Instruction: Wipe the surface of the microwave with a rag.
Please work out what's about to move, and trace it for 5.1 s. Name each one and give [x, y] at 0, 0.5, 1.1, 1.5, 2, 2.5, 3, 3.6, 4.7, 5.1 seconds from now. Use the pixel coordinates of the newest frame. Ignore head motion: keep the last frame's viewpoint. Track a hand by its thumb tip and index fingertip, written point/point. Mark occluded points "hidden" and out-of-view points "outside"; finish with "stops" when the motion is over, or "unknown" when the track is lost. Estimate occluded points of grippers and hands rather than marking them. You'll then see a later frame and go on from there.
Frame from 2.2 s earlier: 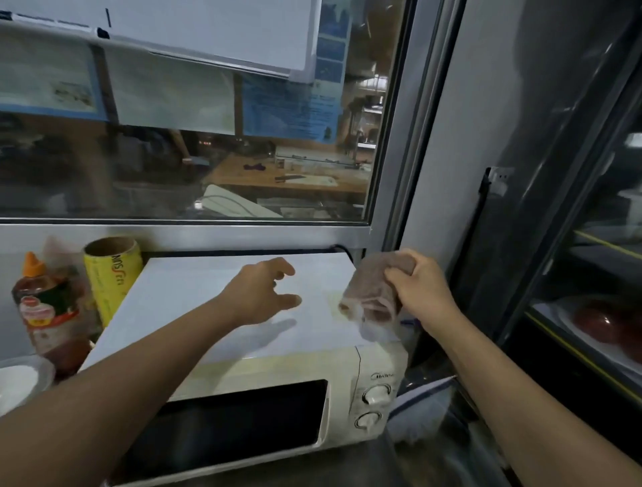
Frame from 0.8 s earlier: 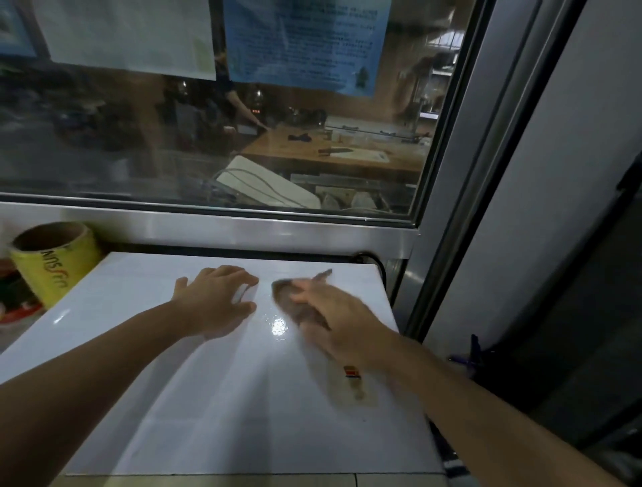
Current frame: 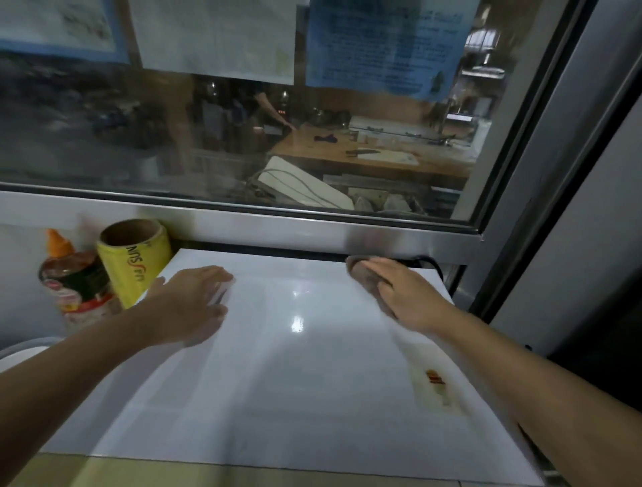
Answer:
grey-brown rag: [363, 273] [318, 264] [425, 272] [426, 294] [397, 273] [308, 296] [221, 259] [218, 260] [141, 297] [88, 361]
left hand: [227, 301]/[233, 269] [211, 301]/[214, 273] [204, 303]/[212, 275] [207, 302]/[213, 274] [209, 300]/[213, 273] [198, 305]/[205, 274] [180, 310]/[190, 278] [152, 325]/[151, 286] [77, 384]/[78, 357] [51, 414]/[47, 394]
right hand: [374, 280]/[355, 262] [325, 270]/[315, 253] [431, 269]/[421, 267] [430, 307]/[426, 279] [396, 267]/[389, 257] [330, 305]/[304, 280] [223, 260]/[219, 250] [223, 262]/[210, 252] [156, 299]/[126, 292] [116, 363]/[69, 358]

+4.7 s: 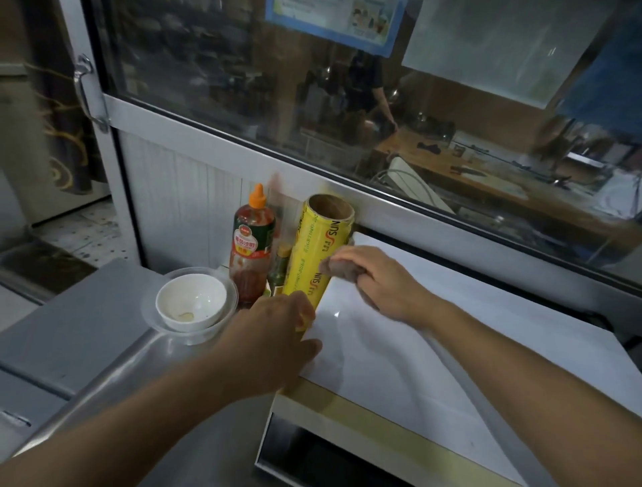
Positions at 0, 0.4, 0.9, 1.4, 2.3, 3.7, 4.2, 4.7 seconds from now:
grey-brown rag: [343, 269] [324, 315] [377, 295] [445, 304] [627, 475] outside outside [387, 416]
left hand: [326, 333]/[321, 310] [315, 353]/[301, 333] [315, 358]/[296, 340] [398, 394]/[403, 352] [528, 455]/[515, 433] outside/[466, 430] [400, 466]/[406, 407] [330, 427]/[335, 361]
right hand: [355, 275]/[332, 261] [347, 325]/[308, 307] [392, 310]/[366, 284] [466, 321]/[437, 300] outside/[612, 442] outside/[591, 463] outside [367, 465]/[390, 388]

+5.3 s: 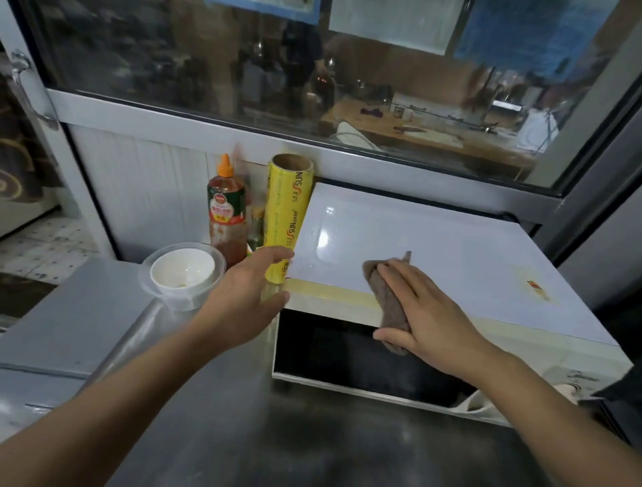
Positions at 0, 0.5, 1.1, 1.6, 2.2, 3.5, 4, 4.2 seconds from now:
grey-brown rag: [387, 299] [276, 282] [334, 291] [476, 323] [541, 332] [535, 372] [515, 377] [519, 379]
left hand: [288, 289]/[293, 250] [245, 304]/[250, 249] [297, 301]/[311, 259] [352, 328]/[367, 295] [455, 340]/[455, 319] [474, 359]/[514, 324] [465, 357]/[511, 324] [461, 358]/[513, 325]
right hand: [367, 334]/[378, 262] [272, 315]/[262, 283] [321, 316]/[340, 268] [460, 350]/[477, 298] [533, 354]/[536, 307] [514, 369]/[547, 369] [499, 377]/[537, 378] [496, 373]/[542, 376]

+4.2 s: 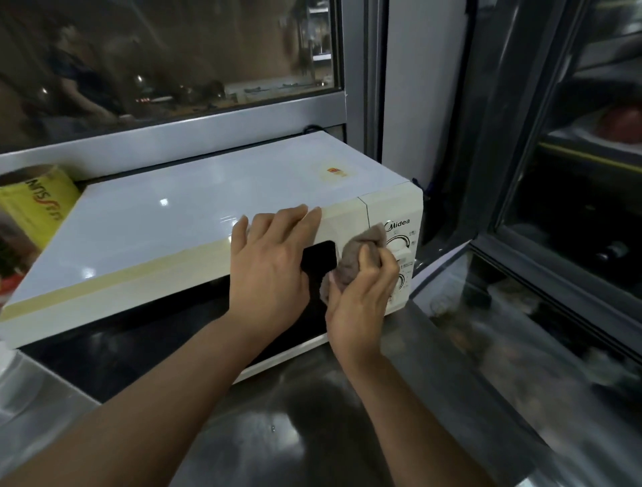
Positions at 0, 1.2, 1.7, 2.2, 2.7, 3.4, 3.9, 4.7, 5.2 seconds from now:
grey-brown rag: [351, 260] [397, 226] [383, 234] [414, 263] [385, 280] [381, 289] [368, 290] [382, 296] [416, 282]
left hand: [289, 274]/[312, 212] [295, 255]/[311, 213] [299, 256]/[311, 215] [300, 256]/[312, 215] stops
right hand: [333, 267]/[364, 244] [394, 234]/[405, 216] [383, 240]/[394, 227] [424, 253]/[427, 240] [380, 293]/[381, 274] [391, 292]/[382, 275] [386, 292]/[380, 258] [384, 300]/[380, 297] [425, 280]/[430, 268]

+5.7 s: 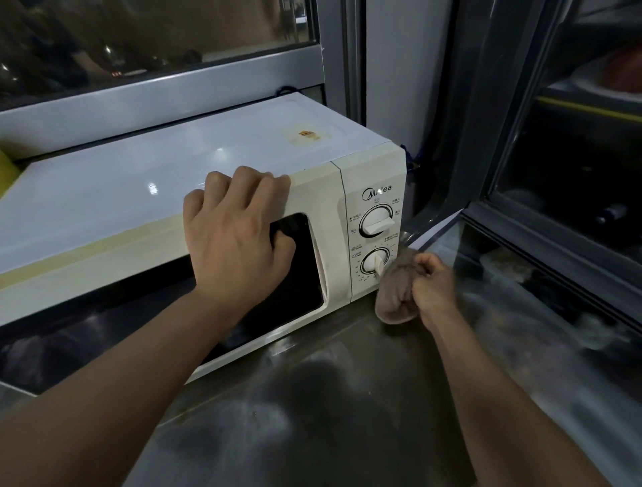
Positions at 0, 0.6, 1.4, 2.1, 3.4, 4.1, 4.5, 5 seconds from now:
grey-brown rag: [399, 288] [376, 295] [321, 323] [321, 326] [223, 370] [116, 418] [35, 454] outside
left hand: [274, 229]/[273, 184] [277, 228]/[272, 182] [137, 297]/[130, 221] [116, 304]/[115, 231] outside outside outside outside
right hand: [412, 274]/[408, 259] [394, 280]/[402, 277] [340, 313]/[339, 302] [328, 317]/[332, 323] [241, 357]/[247, 357] [138, 409]/[144, 406] [54, 440]/[54, 434] outside

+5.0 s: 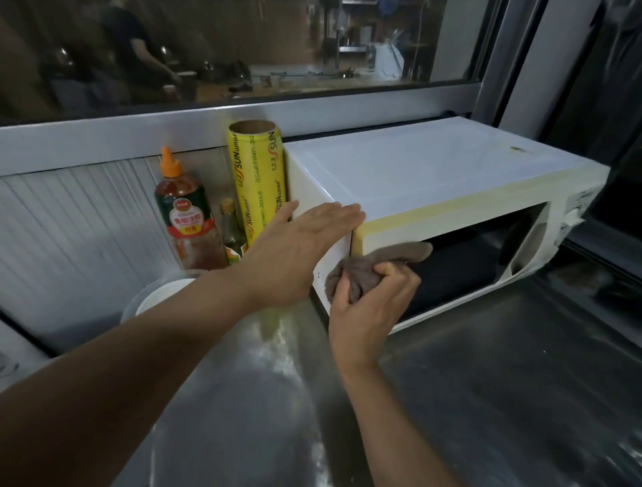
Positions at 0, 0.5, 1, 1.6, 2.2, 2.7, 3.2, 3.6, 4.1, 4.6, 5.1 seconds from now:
grey-brown rag: [365, 270] [360, 334] [383, 277] [494, 232] [409, 275] [480, 249] [466, 262] [396, 292] [503, 249] [499, 263] [471, 275]
left hand: [297, 263]/[360, 205] [303, 269]/[359, 206] [331, 264]/[373, 210] [388, 238]/[400, 215] [387, 231]/[405, 209] [379, 231]/[401, 205] [388, 231]/[404, 206] [380, 232]/[402, 205] stops
right hand: [347, 274]/[373, 266] [333, 349]/[356, 335] [376, 283]/[391, 260] [498, 240]/[510, 219] [391, 286]/[413, 257] [466, 263]/[481, 239] [455, 273]/[469, 256] [377, 308]/[386, 286] [495, 256]/[510, 243] [487, 275]/[494, 256] [456, 292]/[479, 260]

